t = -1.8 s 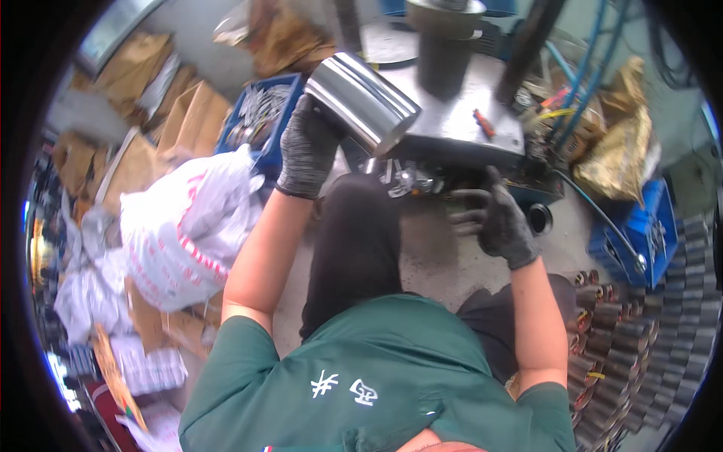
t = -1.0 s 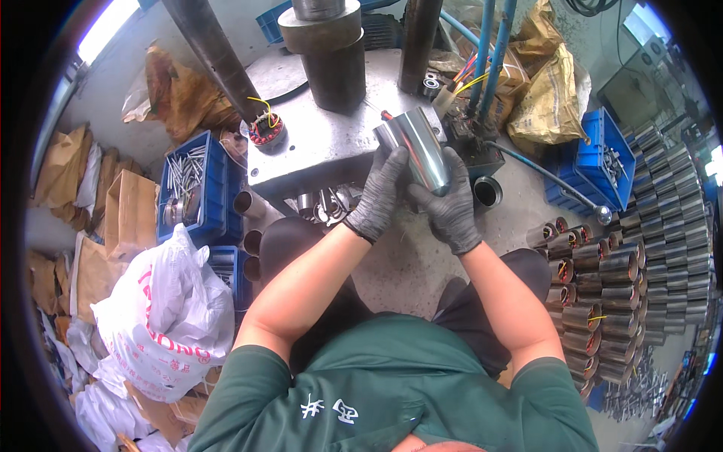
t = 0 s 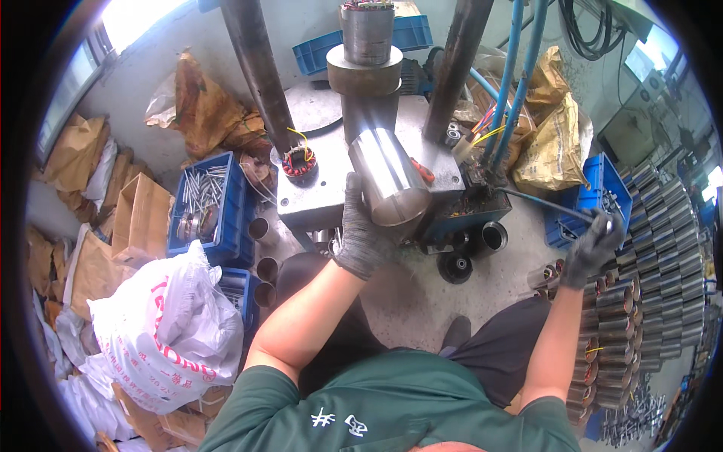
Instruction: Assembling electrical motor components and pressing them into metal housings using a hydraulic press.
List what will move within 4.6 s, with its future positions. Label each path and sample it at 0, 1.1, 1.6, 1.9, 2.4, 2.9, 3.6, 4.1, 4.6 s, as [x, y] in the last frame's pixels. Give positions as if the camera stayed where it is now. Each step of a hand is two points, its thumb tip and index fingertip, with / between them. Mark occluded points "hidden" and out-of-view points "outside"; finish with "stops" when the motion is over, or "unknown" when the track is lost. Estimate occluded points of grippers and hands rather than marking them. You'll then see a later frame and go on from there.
shiny steel cylindrical motor housing: [389, 177] outside outside outside outside outside outside outside outside
blue press lever with chrome ball knob: [548, 205] [548, 162] [550, 174] [551, 181] [554, 194] [557, 195] [534, 234] stops
left hand: [343, 172]/[403, 167] [428, 33]/outside [411, 15]/outside outside outside outside [388, 29]/[347, 10] [390, 30]/[346, 9] [392, 28]/[350, 14]
right hand: [601, 218]/[612, 211] [575, 129]/[613, 140] [575, 133]/[608, 138] [582, 134]/[606, 134] [598, 148]/[596, 140] [586, 153]/[585, 151] [549, 296]/[550, 293] [542, 288]/[549, 290] [552, 283]/[552, 280]

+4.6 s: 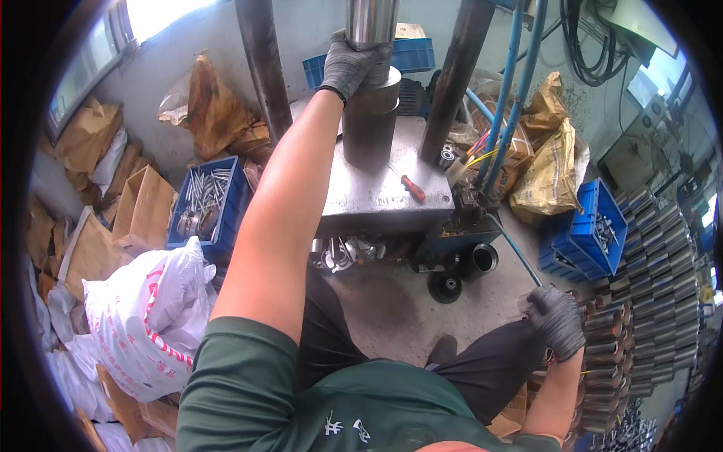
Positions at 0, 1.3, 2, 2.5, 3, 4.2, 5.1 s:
shiny steel cylindrical motor housing: [372, 20] [374, 30] [371, 35] [370, 38] [372, 34] [371, 37] [370, 40]
left hand: [393, 50]/[356, 34] [394, 56]/[364, 44] [383, 45]/[360, 35] [385, 49]/[360, 42] [384, 53]/[357, 49] [384, 57]/[363, 53] [381, 56]/[367, 56]
right hand: [535, 302]/[535, 299] [525, 304]/[534, 308] [529, 299]/[536, 307] [528, 303]/[536, 307] [541, 294]/[539, 284] [540, 299]/[536, 289] [538, 299]/[534, 294]

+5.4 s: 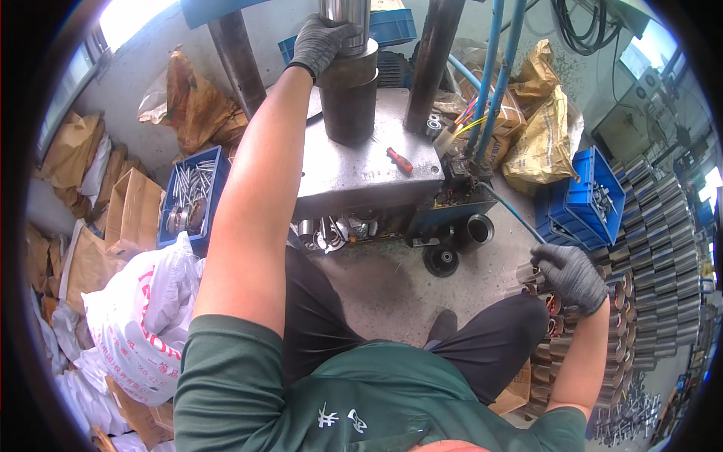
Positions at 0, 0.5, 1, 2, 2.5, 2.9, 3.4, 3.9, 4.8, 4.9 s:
shiny steel cylindrical motor housing: [346, 15] [346, 16] [349, 16] [340, 93] [348, 127] [347, 127] [286, 116] [324, 114] [451, 203] [472, 225]
dull metal spacer sleeve: hidden hidden hidden hidden hidden hidden [378, 120] [373, 30] [348, 32] [348, 32]
blue press lever with chrome ball knob: [519, 217] [519, 217] [529, 204] [534, 157] [496, 191] [538, 211] stops
left hand: [359, 29]/[347, 30] [360, 28]/[345, 29] [364, 31]/[346, 30] [361, 101]/[334, 78] [352, 127]/[353, 125] [352, 122]/[355, 121] [298, 108]/[295, 115] [334, 112]/[321, 118] [430, 217]/[444, 165] [422, 215]/[438, 171]
right hand: [541, 266]/[535, 258] [543, 265]/[535, 257] [568, 209]/[563, 196] [556, 79]/[577, 83] [492, 225]/[497, 192] [362, 169]/[379, 126] [385, 150]/[412, 110] [351, 51]/[383, 42] [481, 220]/[471, 204] [495, 233]/[487, 226]

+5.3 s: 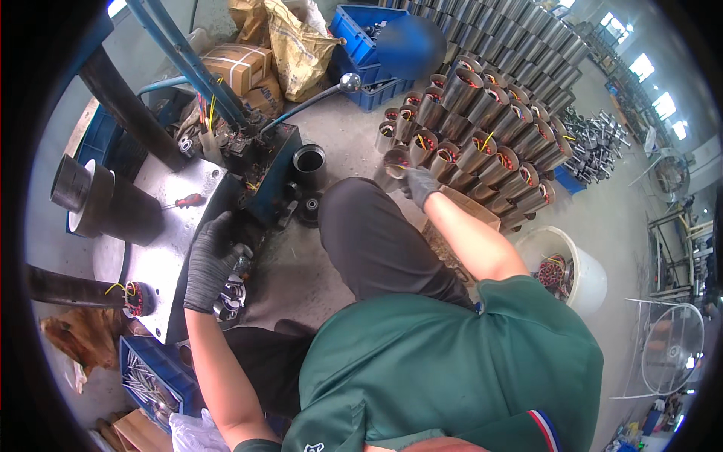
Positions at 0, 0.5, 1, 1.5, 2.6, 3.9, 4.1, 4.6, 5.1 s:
shiny steel cylindrical motor housing: [392, 169] [451, 136] hidden hidden hidden hidden hidden hidden hidden
red-wound stator with yellow lead wire: [138, 298] [138, 298] [134, 288] [155, 270] [237, 209] [239, 211] [238, 209] [242, 208] [243, 223]
left hand: [235, 248]/[226, 214] [239, 250]/[229, 219] [138, 278]/[126, 281] [162, 267]/[145, 258] [235, 219]/[226, 207] [230, 220]/[222, 211] [224, 214]/[218, 201] [213, 221]/[200, 208] [247, 222]/[232, 202]
right hand: [402, 171]/[400, 173] [459, 134]/[453, 131] [354, 132]/[346, 118] [254, 244]/[240, 231] [247, 173]/[231, 190] [243, 228]/[236, 189] [241, 228]/[236, 193] [243, 206]/[236, 183] [241, 208]/[233, 198]

